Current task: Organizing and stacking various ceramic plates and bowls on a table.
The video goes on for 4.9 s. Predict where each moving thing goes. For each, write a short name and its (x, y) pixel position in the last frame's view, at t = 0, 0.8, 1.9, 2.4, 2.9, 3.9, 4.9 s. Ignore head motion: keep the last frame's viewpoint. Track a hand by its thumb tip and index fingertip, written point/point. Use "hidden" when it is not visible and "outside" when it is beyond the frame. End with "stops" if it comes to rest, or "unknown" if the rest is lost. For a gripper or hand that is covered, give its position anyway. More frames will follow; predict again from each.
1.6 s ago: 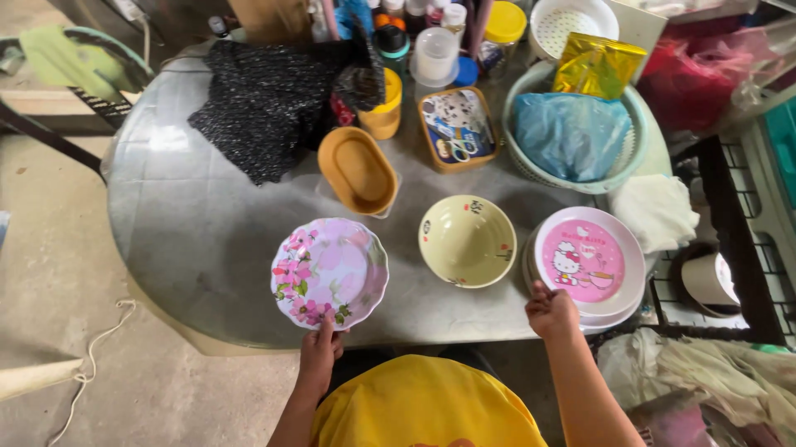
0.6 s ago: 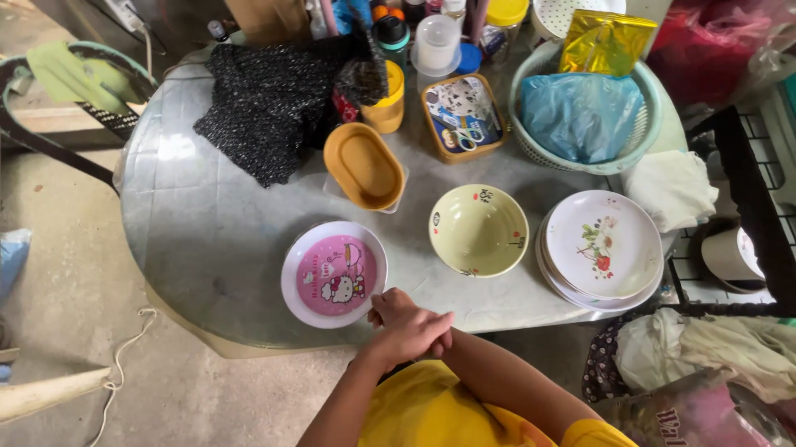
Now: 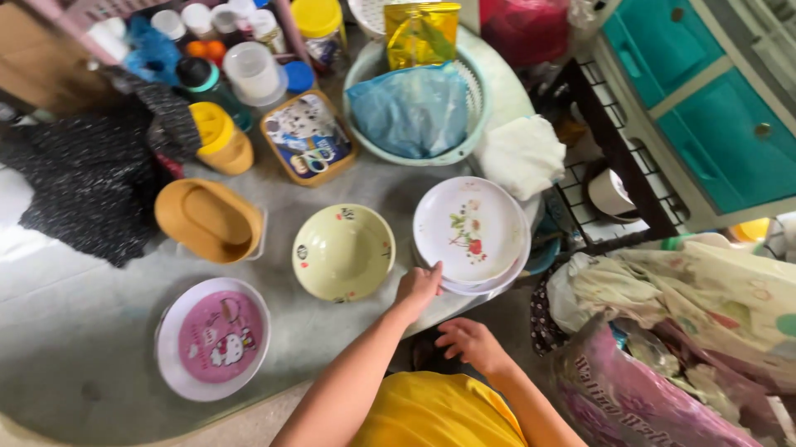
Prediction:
white plate with strawberry print: (469, 230) (406, 270) hidden hidden hidden hidden hidden
white plate with strawberry print: hidden (478, 222) (218, 329) (201, 340) (201, 340) (201, 340) hidden
white plate with strawberry print: hidden hidden (453, 230) (453, 230) (469, 228) (252, 300) hidden
white plate with strawberry print: hidden hidden hidden hidden hidden (458, 220) (173, 359)
left hand: (445, 266)/(440, 292) (364, 319)/(359, 340) (269, 409)/(260, 438) (281, 365)/(284, 389) (437, 265)/(430, 286) (260, 365)/(271, 378) (253, 434)/outside
right hand: (450, 331)/(439, 332) (477, 268)/(469, 276) (273, 337)/(282, 361) (311, 355)/(316, 366) (462, 330)/(451, 337) (477, 265)/(473, 275) (261, 353)/(270, 369)

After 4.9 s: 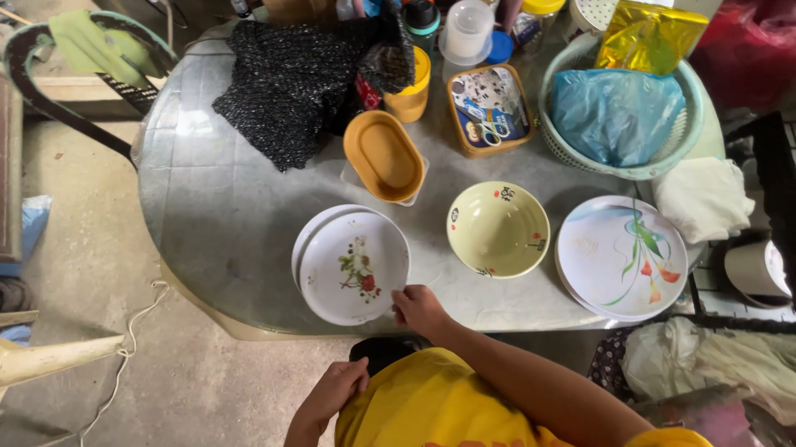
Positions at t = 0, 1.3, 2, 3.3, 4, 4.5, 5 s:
white plate with strawberry print: (354, 268) (403, 260) hidden hidden hidden hidden hidden
large plate with orange lily print: (621, 255) (655, 279) (343, 267) (302, 274) stops
white plate with red markings: hidden (657, 234) (643, 272) (364, 254) stops
pale yellow patterned bowl: (498, 228) (498, 228) (498, 228) (505, 228) (645, 246) hidden hidden
pale yellow patterned bowl: hidden hidden hidden hidden (501, 220) (642, 242) (650, 247)
left hand: (366, 359)/(360, 390) (587, 293)/(579, 313) (339, 323)/(344, 344) (437, 318)/(440, 333) (479, 259)/(486, 276) (599, 255)/(589, 276) (518, 285)/(517, 308)
right hand: (394, 291)/(395, 309) (636, 333)/(614, 331) (656, 309)/(647, 322) (499, 268)/(488, 276) (630, 285)/(617, 295) (629, 326)/(613, 334) (556, 280)/(553, 298)

